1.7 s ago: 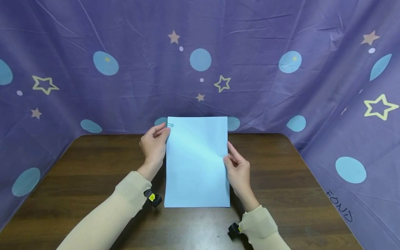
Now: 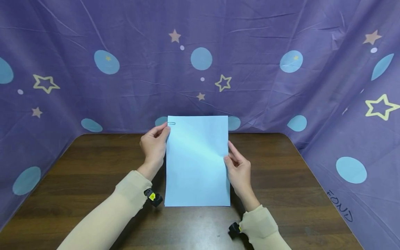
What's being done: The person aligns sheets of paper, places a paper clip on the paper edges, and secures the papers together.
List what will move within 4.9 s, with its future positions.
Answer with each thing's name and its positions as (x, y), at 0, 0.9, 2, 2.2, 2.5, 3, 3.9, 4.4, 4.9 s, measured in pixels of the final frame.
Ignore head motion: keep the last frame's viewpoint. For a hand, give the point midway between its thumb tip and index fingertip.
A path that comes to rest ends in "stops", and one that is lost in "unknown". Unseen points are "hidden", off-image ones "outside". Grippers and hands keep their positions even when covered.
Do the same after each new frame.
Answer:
left hand: (164, 124) (164, 125) (163, 131) (163, 132) (164, 133) (166, 142) (168, 148) (169, 151) (165, 150)

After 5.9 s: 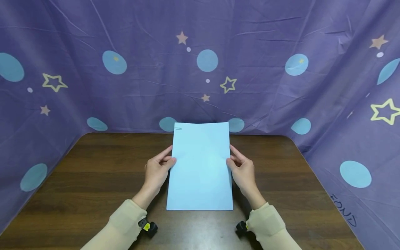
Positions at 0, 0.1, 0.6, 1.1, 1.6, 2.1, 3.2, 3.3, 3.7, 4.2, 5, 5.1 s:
stack of light blue paper sheets: (201, 165) (201, 165) (201, 168) (200, 172) (199, 175) (199, 174) (199, 176) stops
green paper clip: (178, 128) (178, 129) (178, 132) (179, 137) (179, 141) (179, 141) (178, 146) stops
left hand: (169, 152) (170, 152) (170, 154) (171, 157) (170, 159) (170, 159) (169, 163) stops
right hand: (224, 152) (224, 152) (223, 154) (221, 157) (220, 159) (219, 159) (218, 161) stops

